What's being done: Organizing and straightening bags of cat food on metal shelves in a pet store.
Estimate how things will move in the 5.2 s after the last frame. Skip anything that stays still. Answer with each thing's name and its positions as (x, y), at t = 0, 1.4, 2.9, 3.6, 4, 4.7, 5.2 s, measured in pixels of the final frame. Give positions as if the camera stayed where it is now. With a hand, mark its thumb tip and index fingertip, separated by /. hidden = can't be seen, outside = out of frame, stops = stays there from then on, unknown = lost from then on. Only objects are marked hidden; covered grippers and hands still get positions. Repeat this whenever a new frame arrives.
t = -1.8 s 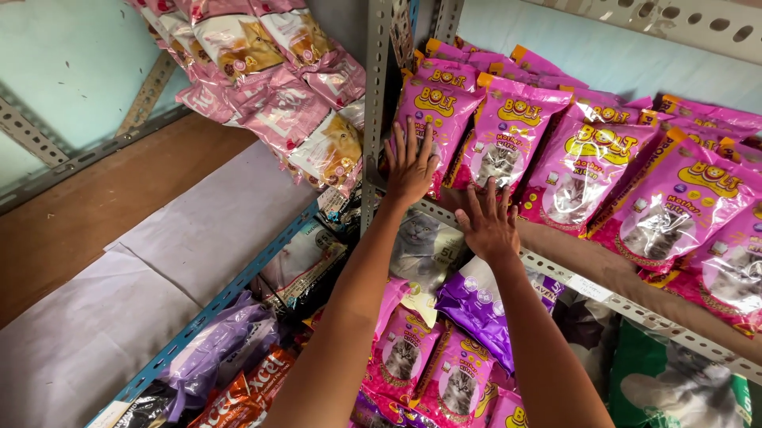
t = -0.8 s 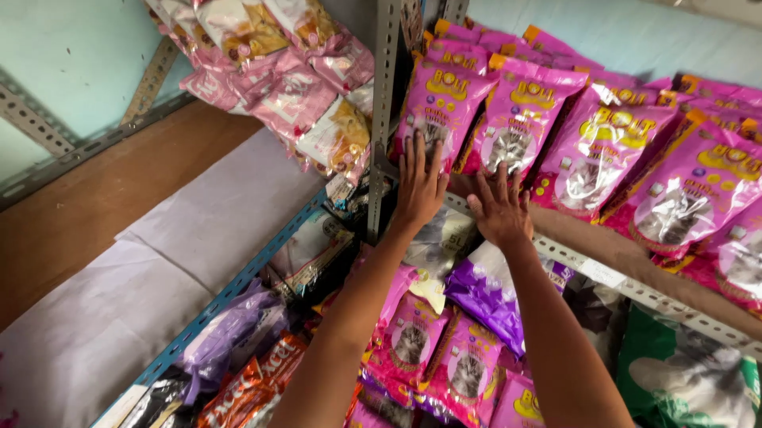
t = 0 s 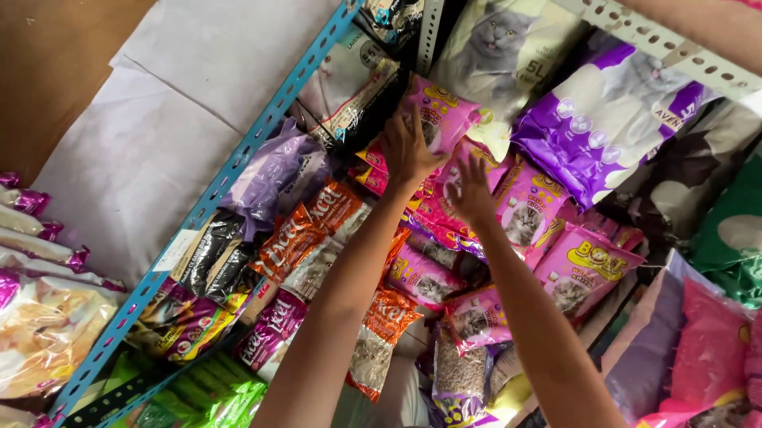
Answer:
pink Bolt kitten food bag: (431, 121) (482, 147) outside outside outside outside outside
left hand: (446, 157)/(414, 103) (485, 153)/(449, 120) outside outside outside (585, 83)/(584, 39) (520, 192)/(524, 173)
right hand: (447, 182)/(455, 154) (466, 172)/(487, 142) outside (680, 0)/outside (680, 2)/outside (695, 22)/outside (568, 185)/(585, 163)

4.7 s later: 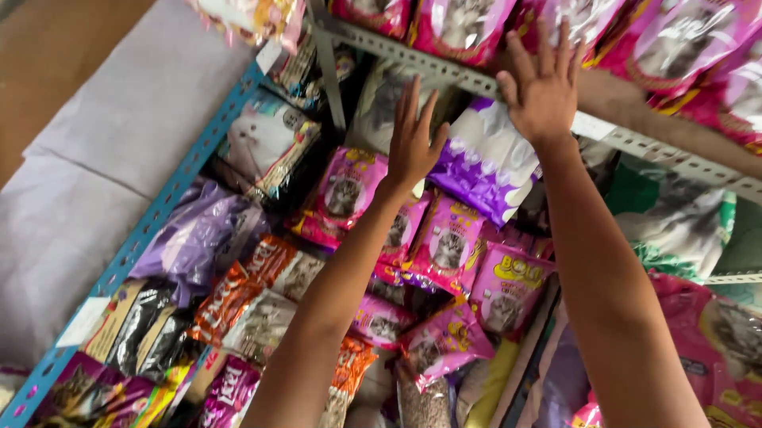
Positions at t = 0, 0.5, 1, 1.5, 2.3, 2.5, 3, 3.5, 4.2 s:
pink Bolt kitten food bag: (448, 244) (448, 244) (451, 234) (452, 258) (577, 193) (678, 103) outside outside (573, 36)
left hand: (447, 123)/(437, 90) (434, 220)/(433, 202) (445, 254)/(436, 225) (456, 261)/(428, 249) (498, 131)/(497, 118) (536, 97)/(512, 35) (523, 81)/(502, 37) (521, 82)/(500, 38) (518, 83)/(502, 44)
right hand: (499, 72)/(510, 29) (470, 207)/(477, 186) (443, 255)/(471, 249) (443, 278)/(477, 262) (558, 221)/(583, 189) (634, 150)/(671, 111) (609, 15)/outside (618, 18)/outside outside

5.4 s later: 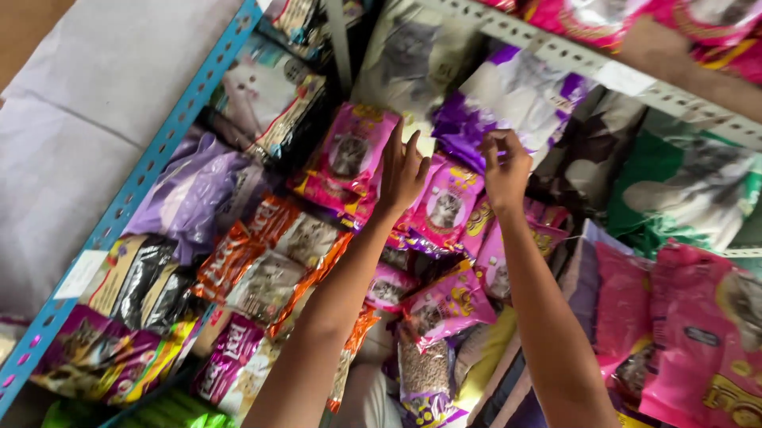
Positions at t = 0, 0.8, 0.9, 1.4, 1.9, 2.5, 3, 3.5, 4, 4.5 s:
pink Bolt kitten food bag: (351, 149) (350, 141) (351, 143) (376, 162) (419, 182) (475, 233) (503, 316) (526, 363) (555, 347) (530, 334)
left hand: (429, 157)/(419, 130) (343, 174)/(342, 162) (341, 177)/(318, 161) (365, 206)/(361, 196) (417, 203)/(402, 165) (472, 233)/(459, 208) (490, 300)/(484, 273) (516, 292)/(491, 298) (546, 322)/(519, 271) (498, 310)/(484, 284)
right hand: (489, 137)/(483, 138) (346, 168)/(363, 166) (352, 163)/(373, 155) (385, 202)/(404, 168) (412, 246)/(440, 192) (455, 277)/(476, 234) (508, 298)/(525, 279) (564, 312)/(567, 308) (540, 329)/(561, 301) (552, 306)/(555, 303)

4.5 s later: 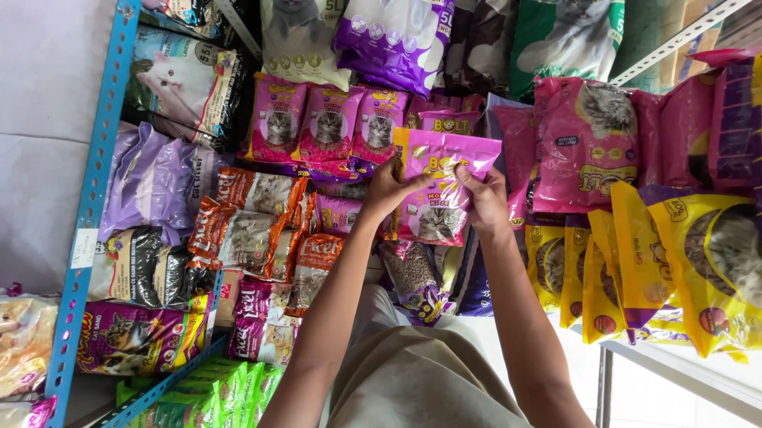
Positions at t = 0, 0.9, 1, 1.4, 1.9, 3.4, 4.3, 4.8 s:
pink Bolt kitten food bag: (441, 187) (436, 166) (442, 158) (443, 150) (441, 145) (444, 135) outside outside
left hand: (427, 187)/(414, 173) (430, 170)/(409, 151) (439, 191)/(414, 160) (436, 194)/(419, 166) (434, 205)/(415, 159) (439, 153)/(428, 136) outside outside
right hand: (458, 164)/(462, 162) (440, 168)/(447, 158) (443, 150)/(449, 148) (442, 178)/(452, 164) (446, 189)/(473, 151) (440, 142)/(453, 124) outside outside

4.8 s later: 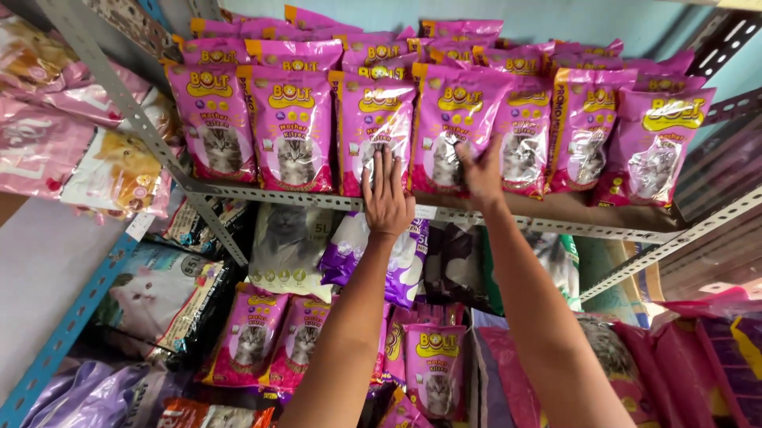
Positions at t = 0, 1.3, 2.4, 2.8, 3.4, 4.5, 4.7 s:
pink Bolt bag with large logo: (436, 371) (436, 371) (440, 359) (432, 364) (419, 362) (545, 217) (591, 160)
left hand: (401, 192)/(398, 155) (374, 262)/(376, 244) (402, 392)/(403, 368) (419, 390)/(406, 367) (416, 369)/(411, 376) (459, 189)/(459, 176) (492, 188)/(471, 150)
right hand: (452, 141)/(482, 121) (446, 265)/(441, 266) (426, 392)/(463, 371) (414, 396)/(441, 377) (405, 374)/(425, 355) (536, 231)/(571, 214) (569, 175)/(613, 152)

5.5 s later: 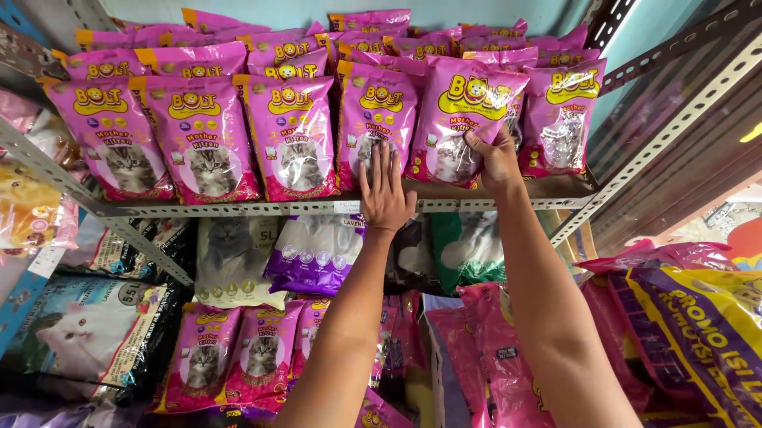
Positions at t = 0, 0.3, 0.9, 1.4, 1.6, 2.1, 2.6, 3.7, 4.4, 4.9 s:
pink Bolt bag with large logo: (464, 122) (457, 132) (458, 141) (450, 141) (453, 142) (442, 142) (449, 143) hidden hidden hidden
pink Bolt kitten food bag: (310, 336) (310, 336) (310, 336) (310, 336) (310, 336) (310, 336) (310, 336) (328, 335) (347, 370) (341, 377)
left hand: (405, 191)/(397, 149) (403, 189)/(409, 151) (401, 197)/(400, 146) (407, 189)/(387, 142) (407, 187)/(389, 142) (410, 183)/(389, 146) (404, 203)/(394, 173) (344, 405)/(326, 378) (342, 402)/(339, 395) (341, 381)/(334, 376)
right hand: (462, 132)/(476, 123) (455, 142)/(466, 135) (425, 127)/(457, 79) (419, 127)/(446, 86) (432, 144)/(466, 115) (423, 148)/(455, 112) (449, 204)/(469, 183) (330, 364)/(345, 361) (368, 384)/(373, 376) (352, 389)/(360, 366)

